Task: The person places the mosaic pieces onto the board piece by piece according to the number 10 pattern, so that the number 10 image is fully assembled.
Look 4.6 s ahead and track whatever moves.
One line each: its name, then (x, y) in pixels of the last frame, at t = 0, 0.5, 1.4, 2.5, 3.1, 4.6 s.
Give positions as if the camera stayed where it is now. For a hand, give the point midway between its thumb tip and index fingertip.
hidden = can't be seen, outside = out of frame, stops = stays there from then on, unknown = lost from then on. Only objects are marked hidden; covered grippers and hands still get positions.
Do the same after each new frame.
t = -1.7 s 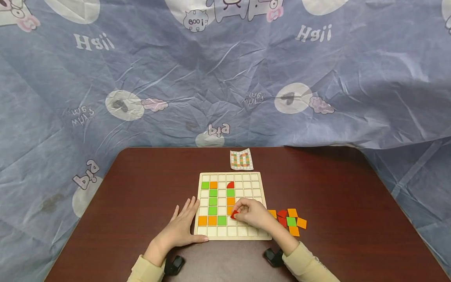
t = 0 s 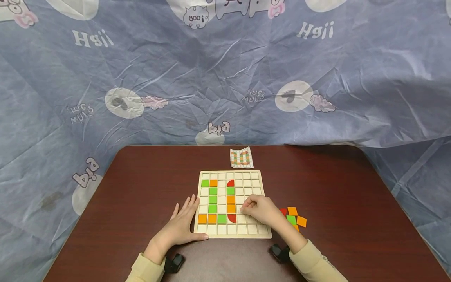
orange square tile: (292, 211) (293, 211) (293, 211) (291, 204) (263, 202) (241, 219)
right hand: (251, 211) (282, 202) (299, 213) (296, 206) (269, 201) (249, 219)

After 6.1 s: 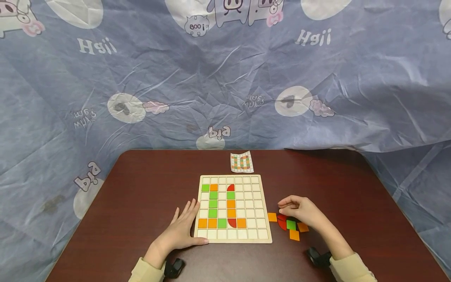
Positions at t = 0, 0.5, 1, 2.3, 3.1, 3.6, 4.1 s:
red quarter-circle tile: (282, 217) (282, 217) (284, 217) (281, 207) (256, 217) (251, 222) (251, 223)
right hand: (286, 210) (289, 217) (288, 220) (283, 210) (262, 216) (258, 223) (259, 223)

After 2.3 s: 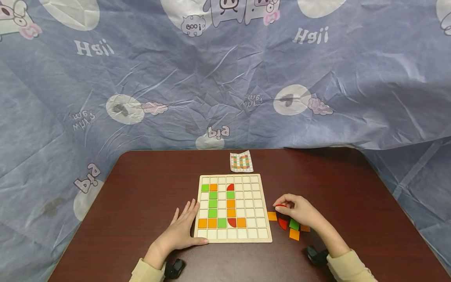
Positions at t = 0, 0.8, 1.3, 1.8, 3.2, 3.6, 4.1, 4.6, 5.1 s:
red quarter-circle tile: (280, 206) (255, 216) (250, 221) stops
right hand: (283, 209) (262, 216) (258, 222) (258, 222) (300, 214) (308, 221) (309, 227) (310, 229) (309, 225)

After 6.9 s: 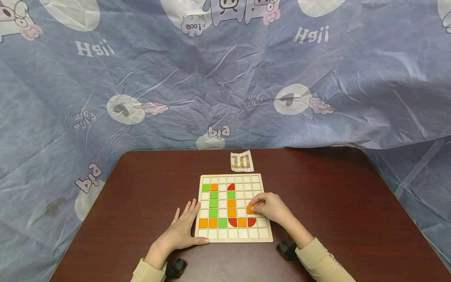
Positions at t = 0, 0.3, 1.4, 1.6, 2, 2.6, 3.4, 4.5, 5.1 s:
orange square tile: (273, 216) (273, 216) (273, 216) (273, 216) (273, 216) (273, 216) (274, 217) (255, 195) (250, 201)
right hand: (259, 209) (258, 211) (273, 199) (278, 201) (281, 213) (279, 218) (282, 220) (262, 195) (258, 199)

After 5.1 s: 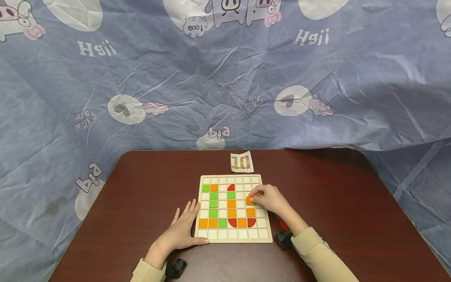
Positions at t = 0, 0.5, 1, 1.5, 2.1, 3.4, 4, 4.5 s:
green square tile: (294, 225) (294, 225) (294, 225) (294, 225) (294, 226) (294, 218) (271, 195) (255, 192)
right hand: (258, 199) (257, 202) (261, 199) (280, 202) (295, 221) (297, 222) (275, 196) (260, 191)

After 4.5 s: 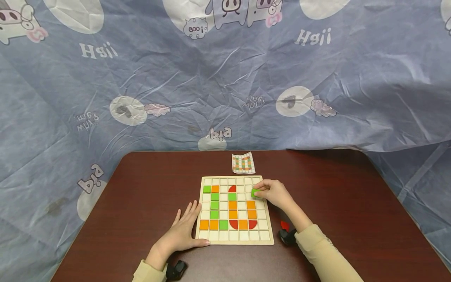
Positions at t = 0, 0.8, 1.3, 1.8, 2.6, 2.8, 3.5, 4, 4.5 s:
red quarter-circle tile: (285, 226) (285, 226) (285, 226) (285, 226) (284, 224) (285, 225) (284, 226) (281, 216) (267, 193)

